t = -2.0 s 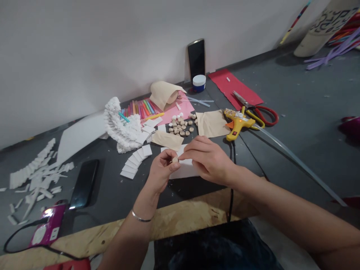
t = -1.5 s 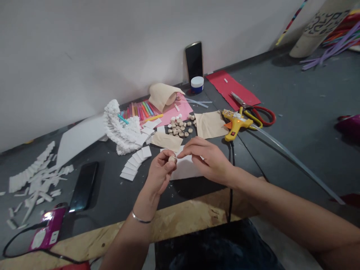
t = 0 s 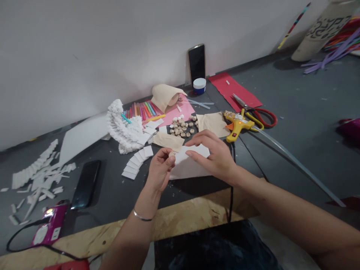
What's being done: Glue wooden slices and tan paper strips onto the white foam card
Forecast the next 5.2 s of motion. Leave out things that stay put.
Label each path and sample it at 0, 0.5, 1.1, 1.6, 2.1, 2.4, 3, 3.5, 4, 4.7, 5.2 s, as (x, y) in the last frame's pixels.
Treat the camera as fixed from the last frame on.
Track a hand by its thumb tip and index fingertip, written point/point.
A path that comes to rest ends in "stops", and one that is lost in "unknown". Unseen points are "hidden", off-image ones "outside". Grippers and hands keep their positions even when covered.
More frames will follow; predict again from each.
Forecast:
small tan paper coil: (172, 155) (160, 165) (146, 194) (146, 196) (163, 155) (172, 127) hidden hidden hidden hidden hidden
tan paper strip: (168, 141) (168, 141) (168, 141) (168, 141) (168, 141) (168, 141) (168, 141) (168, 141) (168, 141) (169, 142) (187, 154)
left hand: (176, 156)/(171, 154) (165, 170)/(162, 162) (148, 195)/(152, 189) (148, 199)/(152, 198) (163, 160)/(163, 156) (172, 128)/(174, 125) (128, 157)/(131, 157) (126, 178)/(130, 178) (157, 164)/(164, 157) (159, 153)/(161, 153) (181, 164)/(182, 162)
right hand: (188, 151)/(187, 147) (193, 143)/(196, 147) (190, 150)/(195, 152) (187, 156)/(195, 158) (177, 170)/(180, 170) (175, 171)/(179, 170) (177, 178)/(172, 178) (179, 170)/(181, 172) (206, 183)/(210, 185) (235, 185)/(238, 186) (195, 160)/(190, 154)

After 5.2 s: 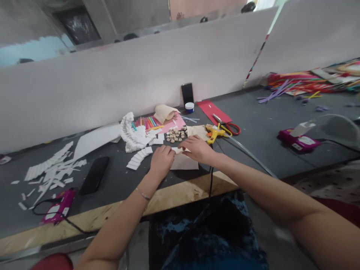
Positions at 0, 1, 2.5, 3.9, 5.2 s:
tan paper strip: (178, 151) (178, 161) (177, 162) (173, 162) (177, 157)
left hand: (173, 156)/(174, 156) (168, 166)/(171, 165) (165, 164)/(163, 166) (157, 172)/(165, 165) (172, 157)/(171, 157)
right hand: (182, 152)/(179, 149) (188, 159)/(188, 160) (186, 156)/(193, 157) (184, 180)/(180, 163) (183, 153)/(183, 154)

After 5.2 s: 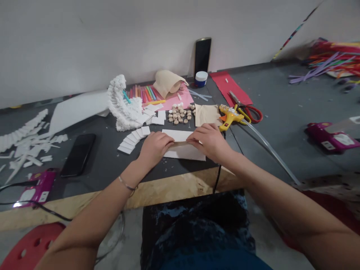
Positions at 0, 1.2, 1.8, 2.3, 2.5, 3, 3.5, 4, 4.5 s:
left hand: (174, 143)/(173, 143) (168, 145)/(166, 148) (169, 144)/(166, 148) (168, 145)/(165, 146) (170, 143)/(176, 140) (173, 148)/(175, 147) (172, 143)/(170, 146) (172, 144)/(171, 146) (173, 142)/(176, 142)
right hand: (189, 140)/(189, 141) (197, 143)/(199, 144) (197, 143)/(202, 144) (197, 143)/(201, 142) (196, 141)/(193, 140) (194, 146)/(191, 145) (192, 143)/(191, 144) (192, 144)/(193, 146) (192, 143)/(190, 144)

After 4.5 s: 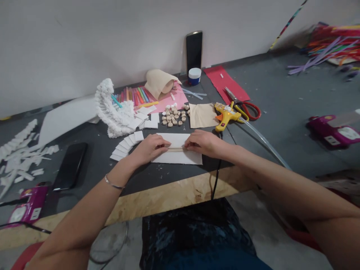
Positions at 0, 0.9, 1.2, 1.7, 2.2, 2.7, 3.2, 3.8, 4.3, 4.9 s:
tan paper strip: (176, 149) (176, 151) (177, 150) (173, 153) (177, 159) (179, 159) (181, 153) (181, 150) (179, 150) (178, 151)
left hand: (168, 148)/(171, 146) (163, 153)/(172, 152) (165, 149)/(169, 150) (164, 151)/(166, 153) (178, 160)/(176, 164) (175, 160)/(173, 161) (171, 152)/(172, 154) (170, 150)/(173, 150) (168, 150)/(172, 150) (163, 155)/(170, 155)
right hand: (188, 147)/(186, 149) (192, 154)/(184, 153) (191, 147)/(187, 149) (181, 151)/(181, 153) (179, 160)/(184, 165) (188, 160)/(192, 165) (192, 152)/(191, 152) (194, 149)/(190, 150) (194, 149)/(186, 151) (199, 157)/(188, 152)

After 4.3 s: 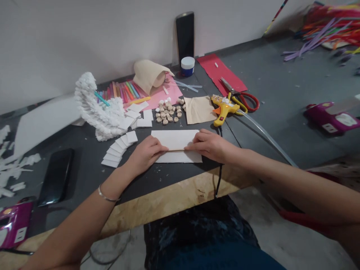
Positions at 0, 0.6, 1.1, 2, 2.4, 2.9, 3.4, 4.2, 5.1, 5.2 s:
tan paper strip: (177, 150) (176, 151) (178, 152) (177, 152) (174, 140) (167, 134) (167, 136) (174, 138) (177, 139) (178, 139)
left hand: (164, 151)/(169, 150) (160, 156)/(167, 155) (164, 155)/(163, 157) (162, 154)/(165, 154) (161, 141)/(158, 142) (156, 128)/(153, 133) (156, 132)/(153, 136) (168, 136)/(166, 139) (172, 138)/(171, 140) (175, 138)/(172, 141)
right hand: (193, 148)/(184, 150) (199, 155)/(187, 151) (195, 154)/(196, 156) (195, 150)/(191, 148) (191, 145)/(189, 147) (183, 139)/(180, 141) (184, 137)/(181, 140) (181, 140)/(176, 141) (182, 144)/(180, 144) (181, 143)/(180, 143)

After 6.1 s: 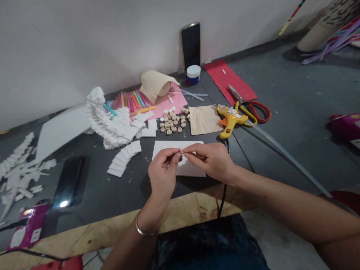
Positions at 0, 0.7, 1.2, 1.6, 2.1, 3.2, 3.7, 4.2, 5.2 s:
tan paper strip: (182, 151) (184, 154) (183, 159) (184, 163) (186, 160) (188, 158) (186, 159) (187, 158) (184, 152)
left hand: (181, 153)/(181, 151) (183, 155)/(181, 154) (184, 158)/(182, 159) (185, 162)/(181, 164) (187, 162)/(185, 160) (186, 158)/(188, 156) (185, 157)/(188, 157) (188, 160)/(189, 158) (182, 155)/(191, 149)
right hand: (186, 154)/(182, 152) (185, 154)/(186, 154) (187, 159)/(188, 160) (187, 162)/(187, 162) (185, 161)/(192, 159) (189, 158)/(193, 158) (188, 158)/(189, 158) (190, 159)/(190, 156) (190, 152)/(186, 150)

